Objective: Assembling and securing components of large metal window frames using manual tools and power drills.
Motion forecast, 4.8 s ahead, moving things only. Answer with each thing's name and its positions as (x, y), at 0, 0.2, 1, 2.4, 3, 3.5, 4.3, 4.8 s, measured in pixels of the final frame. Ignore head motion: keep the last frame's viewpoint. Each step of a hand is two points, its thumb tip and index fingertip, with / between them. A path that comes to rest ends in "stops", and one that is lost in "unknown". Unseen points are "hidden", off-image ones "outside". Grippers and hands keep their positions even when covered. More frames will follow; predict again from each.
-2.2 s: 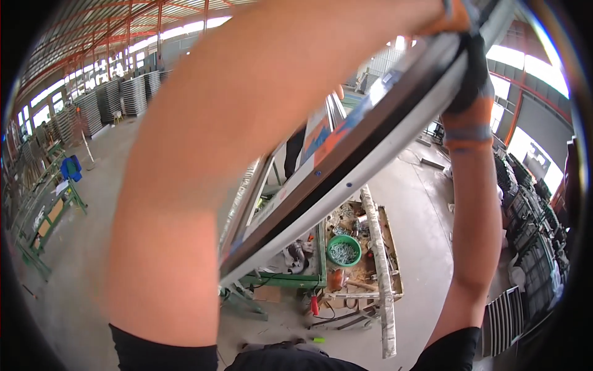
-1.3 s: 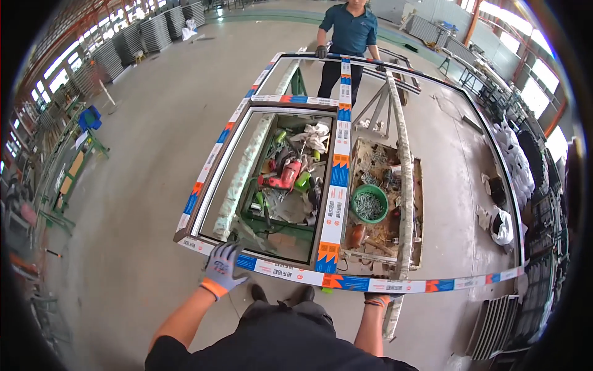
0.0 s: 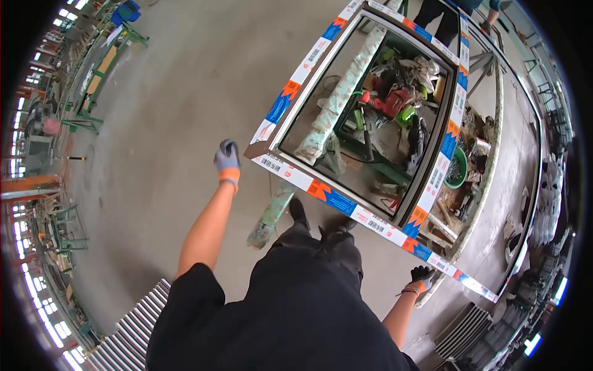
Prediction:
stained white rag: (420, 73) (420, 73) (420, 73) (486, 139) (422, 239) (398, 228) (430, 99) (405, 174)
left hand: (229, 144)/(228, 144) (243, 126)/(236, 125) (235, 136)/(229, 132) (232, 122)/(232, 119) (345, 202)/(354, 178) (386, 235)/(398, 215) (435, 98)/(425, 84) (411, 173)/(404, 152)
right hand: (436, 266)/(427, 264) (437, 259)/(430, 257) (384, 131)/(389, 134) (505, 166)/(504, 157) (433, 256)/(428, 252) (430, 247)/(436, 243) (427, 241)/(436, 237) (427, 242)/(436, 238)

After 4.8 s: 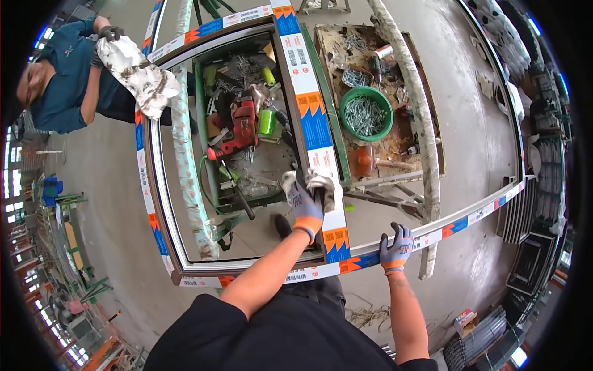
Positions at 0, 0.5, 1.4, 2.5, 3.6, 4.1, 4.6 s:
stained white rag: (315, 187) (291, 43) (305, 47) (332, 217) (210, 254) (189, 242) (169, 190)
left hand: (318, 184)/(295, 170) (288, 49)/(273, 44) (295, 49)/(286, 38) (340, 234)/(339, 204) (220, 272)/(207, 260) (187, 258)/(176, 245) (169, 207)/(158, 195)
right hand: (386, 236)/(395, 225) (388, 236)/(396, 224) (389, 237)/(396, 225) (386, 232)/(393, 223) (391, 220)/(394, 214) (394, 222)/(398, 215) (387, 230)/(392, 225)

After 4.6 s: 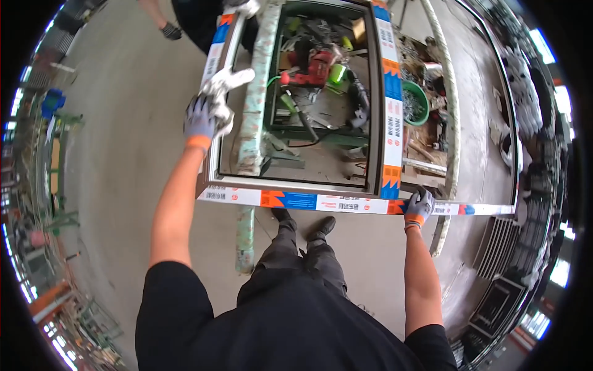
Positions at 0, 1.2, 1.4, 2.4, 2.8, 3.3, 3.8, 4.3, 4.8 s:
stained white rag: (221, 96) (363, 81) (318, 64) (325, 105) stops
black corded power drill: (358, 100) (358, 100) (358, 100) (355, 108) (350, 113) (409, 201) (284, 289) (190, 262) (120, 215)
left hand: (211, 114)/(205, 97) (356, 75)/(354, 65) (297, 54)/(296, 51) (343, 125)/(330, 114) (317, 134)/(312, 125) (368, 247)/(360, 226) (291, 313)/(284, 292) (240, 288)/(229, 271) (189, 238)/(185, 221)
right hand: (417, 192)/(421, 190) (409, 195)/(412, 191) (403, 189)/(406, 184) (407, 195)/(410, 191) (403, 193)/(408, 189) (389, 223)/(405, 199) (305, 315)/(277, 274) (193, 299)/(189, 270) (117, 249)/(117, 206)

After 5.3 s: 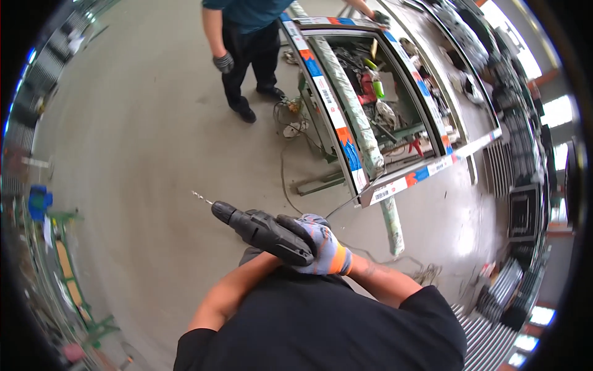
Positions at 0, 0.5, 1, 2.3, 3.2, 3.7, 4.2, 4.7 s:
black corded power drill: (267, 235) (286, 183) (373, 188) (282, 185) (287, 170) (288, 155) (293, 159) (294, 165)
left hand: (300, 225)/(301, 228) (300, 209)/(299, 215) (311, 152)/(317, 146) (367, 139)/(374, 133) (346, 121)/(351, 119) (354, 121)/(355, 121) stops
right hand: (293, 264)/(281, 221) (283, 209)/(316, 174) (338, 204)/(353, 193) (260, 191)/(270, 190) (266, 170)/(286, 183) (262, 150)/(284, 167) (270, 153)/(290, 172) (270, 157)/(290, 172)

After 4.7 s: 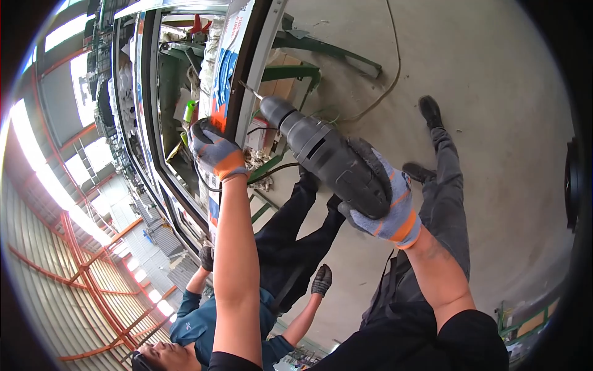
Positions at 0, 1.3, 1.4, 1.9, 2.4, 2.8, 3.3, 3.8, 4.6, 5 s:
black corded power drill: (328, 160) (313, 151) (315, 150) (315, 148) (315, 148) (314, 147) (319, 147) (322, 148) stops
right hand: (347, 208)/(345, 159) (337, 198)/(337, 133) (338, 196)/(338, 132) (341, 189)/(340, 132) (343, 195)/(337, 138) (340, 194)/(335, 141) (343, 185)/(336, 138) (344, 186)/(335, 141) (346, 190)/(345, 136) (344, 188)/(339, 132)

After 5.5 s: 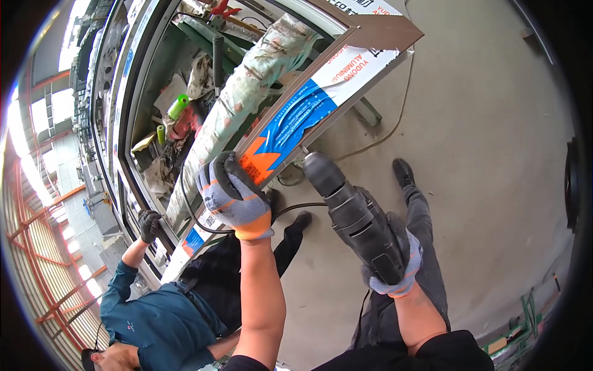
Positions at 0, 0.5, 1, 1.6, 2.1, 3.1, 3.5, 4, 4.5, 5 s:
black corded power drill: (359, 223) (362, 220) (362, 218) (365, 218) (368, 269) (258, 276) (260, 270) (254, 269) stops
left hand: (230, 162)/(234, 157) (232, 161)/(234, 156) (230, 160)/(234, 154) (236, 159)/(230, 150) (228, 250)/(203, 242) (173, 231)/(171, 227) (172, 232)/(175, 230) (170, 237)/(172, 233) (175, 232)/(176, 225) (167, 236)/(167, 232)
right hand: (369, 264)/(385, 219) (369, 262)/(383, 220) (372, 260)/(387, 214) (374, 265)/(385, 226) (365, 304)/(389, 272) (265, 303)/(271, 281) (266, 296)/(269, 277) (261, 293)/(259, 277) (260, 298)/(261, 280) (259, 297)/(250, 289)

